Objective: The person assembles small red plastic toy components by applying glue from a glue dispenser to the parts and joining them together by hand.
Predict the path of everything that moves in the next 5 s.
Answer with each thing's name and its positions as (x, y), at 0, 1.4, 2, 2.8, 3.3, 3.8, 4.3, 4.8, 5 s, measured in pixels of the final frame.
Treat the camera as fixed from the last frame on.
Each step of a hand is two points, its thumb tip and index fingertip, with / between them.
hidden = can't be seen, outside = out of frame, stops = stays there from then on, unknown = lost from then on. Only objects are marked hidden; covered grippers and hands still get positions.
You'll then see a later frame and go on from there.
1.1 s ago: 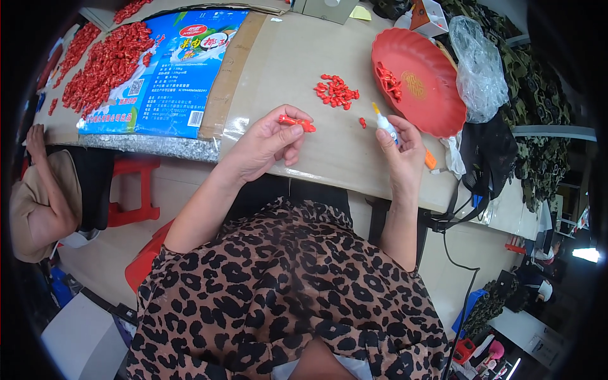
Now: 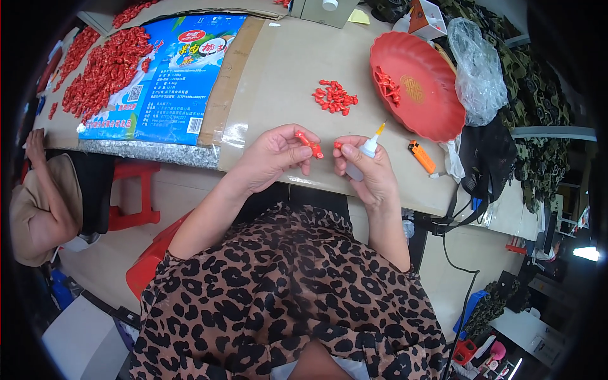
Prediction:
small red plastic toy part: (337, 145) (324, 158) (322, 158) (323, 156) (324, 154) (326, 150) (323, 151) stops
white glue bottle with yellow nozzle: (365, 155) (353, 162) stops
right hand: (347, 147)/(342, 145) (330, 151)/(330, 156) (330, 153)/(328, 158) unknown

